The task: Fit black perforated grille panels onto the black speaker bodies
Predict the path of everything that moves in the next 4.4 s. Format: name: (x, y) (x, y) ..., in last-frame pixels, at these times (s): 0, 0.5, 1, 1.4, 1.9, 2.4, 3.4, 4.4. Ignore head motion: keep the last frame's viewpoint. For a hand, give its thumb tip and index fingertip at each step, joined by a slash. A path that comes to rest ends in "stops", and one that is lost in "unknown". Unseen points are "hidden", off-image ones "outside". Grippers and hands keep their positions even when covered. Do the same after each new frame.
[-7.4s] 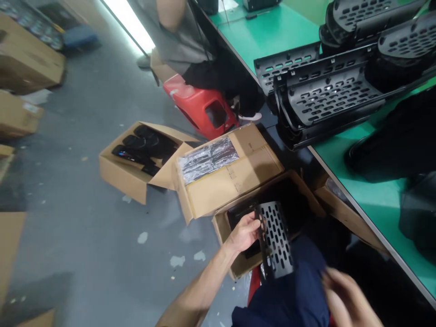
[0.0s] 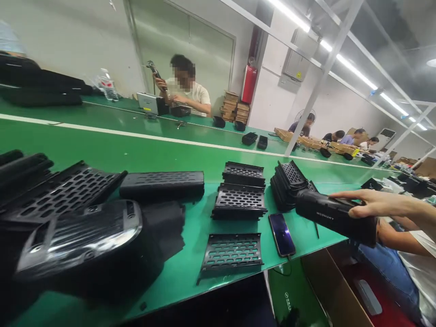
black perforated grille panel: (232, 253) (232, 253) (232, 253) (232, 253) (232, 253) (232, 253) outside outside
black Merkury speaker body: (335, 216) (298, 219) stops
black Merkury speaker body: (92, 254) (92, 254) (110, 243) outside (4, 297) (28, 287) (33, 285) (33, 285)
black mesh fabric sheet: hidden hidden hidden (139, 242) (214, 250) (235, 246) outside outside

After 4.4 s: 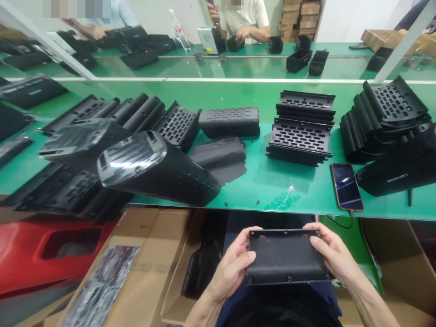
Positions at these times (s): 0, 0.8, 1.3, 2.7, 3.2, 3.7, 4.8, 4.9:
black perforated grille panel: (286, 257) (283, 257) (189, 265) (225, 246) (229, 256) (239, 233) (246, 251) (241, 253)
black Merkury speaker body: (158, 170) (158, 170) (158, 170) hidden (234, 244) (228, 223) (239, 236) (232, 238)
black mesh fabric sheet: (286, 257) (283, 258) (190, 265) (222, 248) hidden hidden hidden hidden
left hand: (256, 252)/(260, 231) (244, 258)/(255, 228) (151, 315)/(180, 235) (202, 249)/(238, 220) (210, 258)/(246, 215) (198, 250)/(223, 194) unknown
right hand: (309, 236)/(304, 230) (314, 236)/(306, 227) (246, 213)/(252, 195) unknown

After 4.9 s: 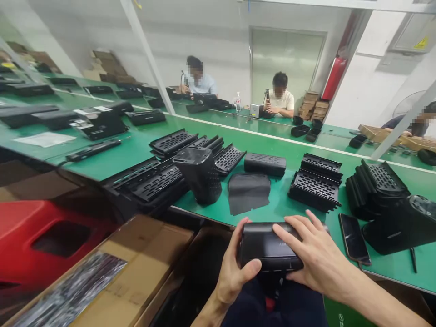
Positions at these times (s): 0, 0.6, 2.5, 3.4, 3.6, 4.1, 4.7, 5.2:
black perforated grille panel: (271, 263) (285, 283) outside hidden hidden hidden hidden hidden
black Merkury speaker body: (271, 244) (285, 263) outside hidden hidden hidden hidden hidden
black perforated grille panel: hidden hidden hidden outside outside (166, 326) (203, 312) (238, 292)
left hand: (257, 264)/(246, 222) (253, 266)/(249, 234) unknown
right hand: (296, 266)/(276, 227) (317, 285)/(317, 238) outside unknown

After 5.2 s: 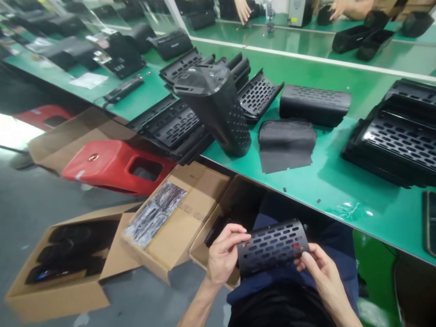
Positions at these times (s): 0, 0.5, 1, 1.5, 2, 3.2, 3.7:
black perforated grille panel: (272, 247) (298, 248) (326, 242) (343, 202) (343, 202) (343, 202) (350, 212)
black mesh fabric sheet: (287, 145) (287, 145) (287, 145) (287, 145) (287, 145) (343, 199) (347, 212)
left hand: (242, 240)/(251, 239) (266, 234)/(274, 234) (288, 223)/(292, 216) (281, 176)/(286, 180) (290, 166)/(291, 171) (319, 181)/(318, 161) (328, 184)/(319, 188)
right hand: (302, 251)/(297, 251) (343, 270)/(341, 246) (365, 259)/(364, 240) (388, 197)/(389, 193) (317, 159)/(320, 165) (371, 209)/(382, 215) (390, 201)/(388, 204)

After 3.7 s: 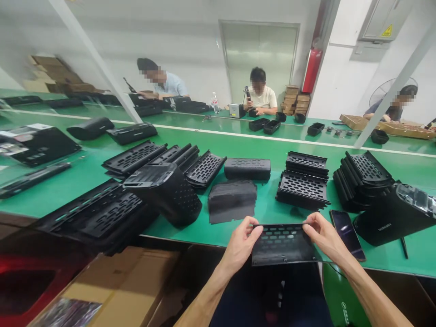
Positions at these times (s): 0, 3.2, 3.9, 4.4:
black Merkury speaker body: (396, 215) (349, 276) (277, 280) (250, 283)
black perforated grille panel: (284, 244) (278, 292) (261, 288) (251, 288)
black mesh fabric sheet: (284, 244) (277, 290) (259, 287) hidden
left hand: (261, 227)/(258, 232) (259, 294)/(289, 266) (254, 305)/(278, 264) (253, 306)/(275, 264)
right hand: (304, 224)/(306, 227) (370, 284)/(360, 243) (296, 287)/(299, 228) (279, 282)/(273, 228)

